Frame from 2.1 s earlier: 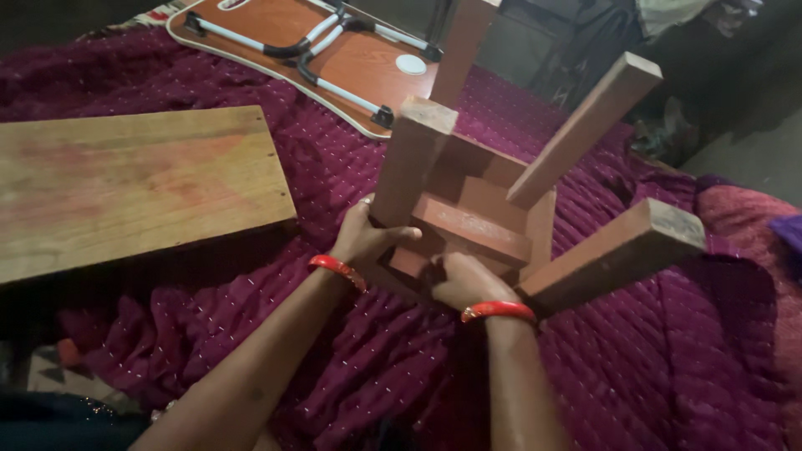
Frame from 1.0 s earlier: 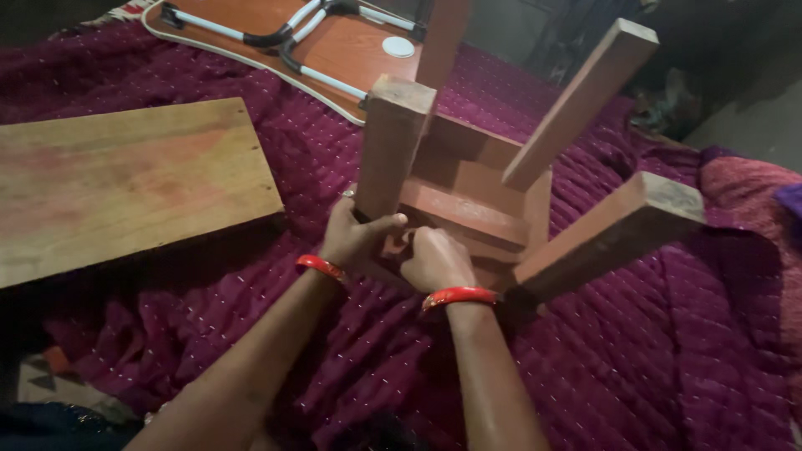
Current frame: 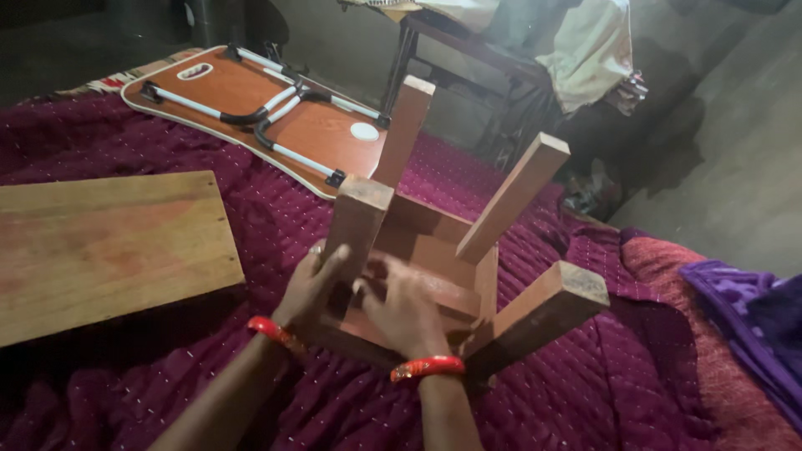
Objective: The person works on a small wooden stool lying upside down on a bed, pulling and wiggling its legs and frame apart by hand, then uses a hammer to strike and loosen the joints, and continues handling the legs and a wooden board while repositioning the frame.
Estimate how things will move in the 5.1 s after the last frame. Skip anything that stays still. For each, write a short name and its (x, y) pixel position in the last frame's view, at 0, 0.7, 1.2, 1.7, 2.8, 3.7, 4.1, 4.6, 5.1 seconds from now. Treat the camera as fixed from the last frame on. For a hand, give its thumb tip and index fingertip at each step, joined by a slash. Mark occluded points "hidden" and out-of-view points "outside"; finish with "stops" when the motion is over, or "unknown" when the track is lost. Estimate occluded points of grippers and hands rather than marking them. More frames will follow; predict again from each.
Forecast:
left hand: (346, 245)/(358, 240) (349, 221)/(370, 220) (315, 193)/(362, 170) (341, 202)/(359, 163) (334, 258)/(344, 254) (343, 293)/(319, 264) (374, 353)/(347, 308) (456, 362)/(451, 317) (557, 314)/(563, 232)
right hand: (358, 280)/(371, 256) (372, 236)/(384, 202) (376, 232)/(400, 182) (379, 240)/(389, 187) (361, 268)/(374, 228) (361, 322)/(365, 300) (384, 353)/(387, 305) (434, 331)/(439, 297) (540, 276)/(551, 222)

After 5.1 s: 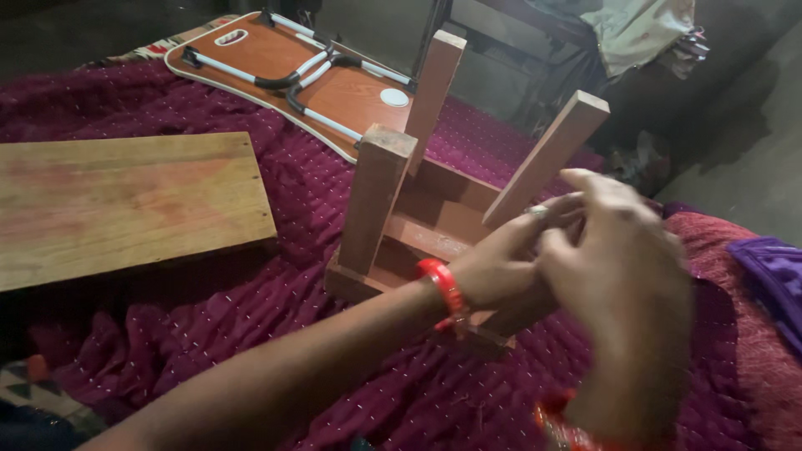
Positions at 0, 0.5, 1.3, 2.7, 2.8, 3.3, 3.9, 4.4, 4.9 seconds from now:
small reddish-brown wooden stool: (445, 233) (446, 238) (461, 242) (476, 245) (477, 249) (474, 247) (465, 240) (457, 242) (454, 238)
left hand: (575, 269)/(588, 191) (611, 280)/(612, 238) (598, 281)/(610, 271) (585, 284)/(577, 230) (583, 285)/(574, 229) (569, 288)/(561, 239) (553, 301)/(557, 251) (514, 327)/(526, 270) (495, 320)/(517, 287)
right hand: (561, 233)/(576, 182) (585, 226)/(582, 215) (581, 233)/(580, 214) (616, 244)/(627, 219) (619, 243)/(620, 225) (630, 265)/(602, 243) (599, 271)/(582, 246) (518, 303)/(521, 292) (506, 314)/(512, 302)

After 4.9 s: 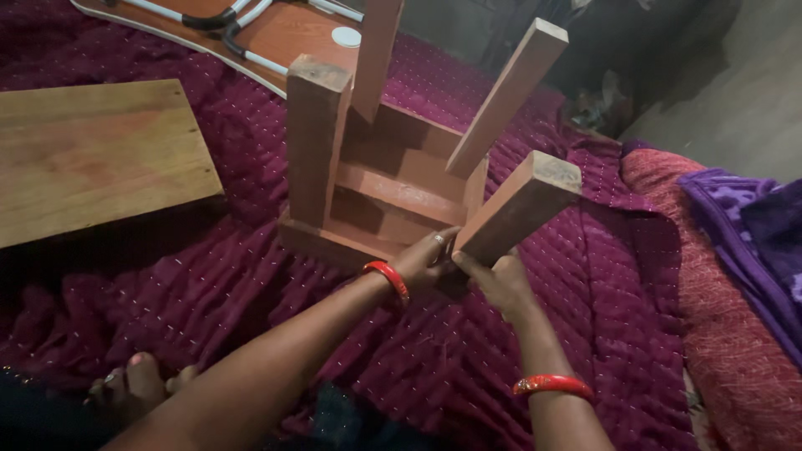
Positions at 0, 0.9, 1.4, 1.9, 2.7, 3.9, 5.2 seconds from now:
small reddish-brown wooden stool: (406, 183) (397, 178) (398, 173) (395, 181) (402, 163) (415, 178) (410, 188)
left hand: (450, 264)/(471, 231) (439, 262)/(451, 239) (423, 269)/(424, 215) (406, 114)/outside (345, 112)/(296, 72) (335, 198)/(321, 178) (319, 220)/(321, 223)
right hand: (458, 257)/(466, 246) (487, 188)/(528, 127) (473, 189)/(518, 128) (491, 178)/(516, 126) (417, 218)/(428, 186) (356, 229)/(364, 207) (367, 228)/(404, 203)

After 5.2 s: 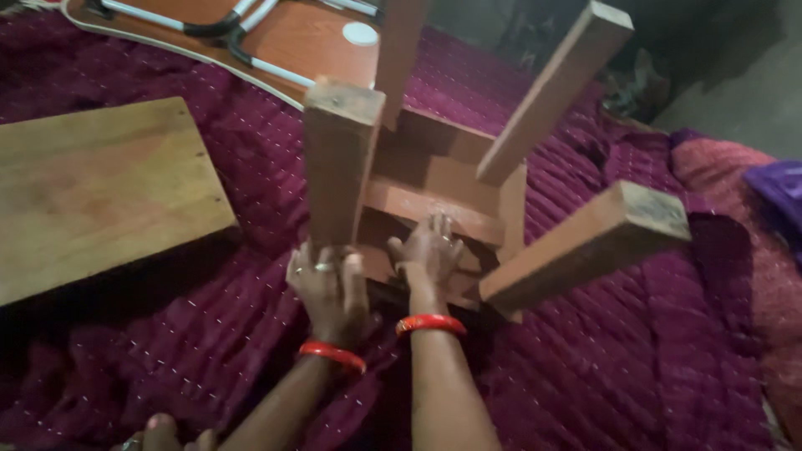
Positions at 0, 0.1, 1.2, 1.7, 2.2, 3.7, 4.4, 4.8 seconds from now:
left hand: (339, 250)/(341, 251) (379, 269)/(378, 264) (423, 265)/(412, 216) (419, 270)/(413, 215) (414, 237)/(408, 217) (416, 269)/(412, 249) (403, 260)/(396, 259) (413, 262)/(394, 258)
right hand: (389, 242)/(429, 212) (392, 245)/(429, 216) (426, 262)/(451, 233) (420, 268)/(447, 224) (415, 237)/(446, 204) (433, 236)/(437, 228) (421, 219)/(419, 217) (422, 237)/(439, 209)

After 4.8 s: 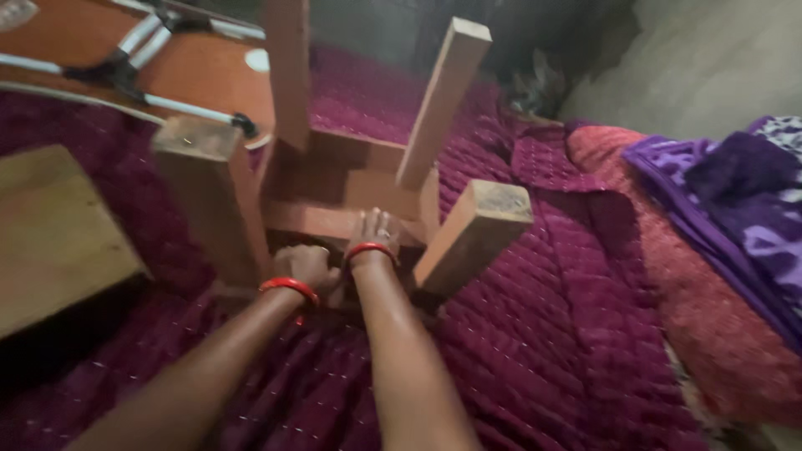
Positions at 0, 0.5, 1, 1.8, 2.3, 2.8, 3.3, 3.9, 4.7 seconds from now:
small reddish-brown wooden stool: (345, 210) (356, 206) (356, 202) (359, 196) (358, 204) (345, 198) (311, 199) (323, 198) (322, 190)
left hand: (339, 268)/(322, 267) (338, 265)/(328, 258) (335, 258)/(330, 259) (332, 258)/(329, 259) (328, 272)/(334, 253) (230, 166)/(145, 92) (211, 166)/(183, 108) (214, 162)/(184, 108) (207, 160)/(190, 106)
right hand: (350, 242)/(363, 212) (341, 268)/(340, 247) (341, 266)/(351, 267) (341, 259)/(351, 263) (345, 260)/(354, 262) (330, 241)/(335, 260) (188, 145)/(238, 73) (208, 175)/(271, 119) (174, 162)/(256, 84)

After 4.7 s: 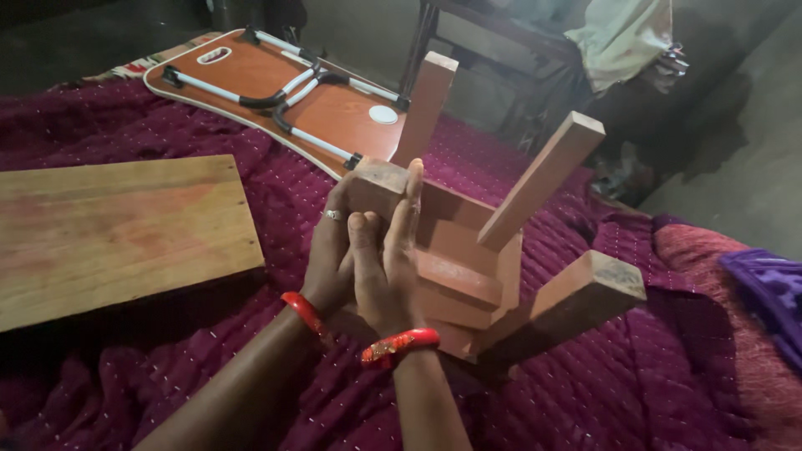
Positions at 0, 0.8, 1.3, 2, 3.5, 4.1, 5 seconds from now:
left hand: (376, 214)/(370, 172) (371, 220)/(358, 172) (376, 218)/(366, 173) (376, 213)/(374, 178) (364, 239)/(367, 226) (359, 245)/(361, 239) (361, 252)/(363, 247)
right hand: (362, 215)/(428, 167) (361, 211)/(421, 169) (362, 226)/(390, 188) (391, 212)/(396, 193) (376, 281)/(380, 255) (377, 290)/(378, 264) (377, 294)/(381, 264)

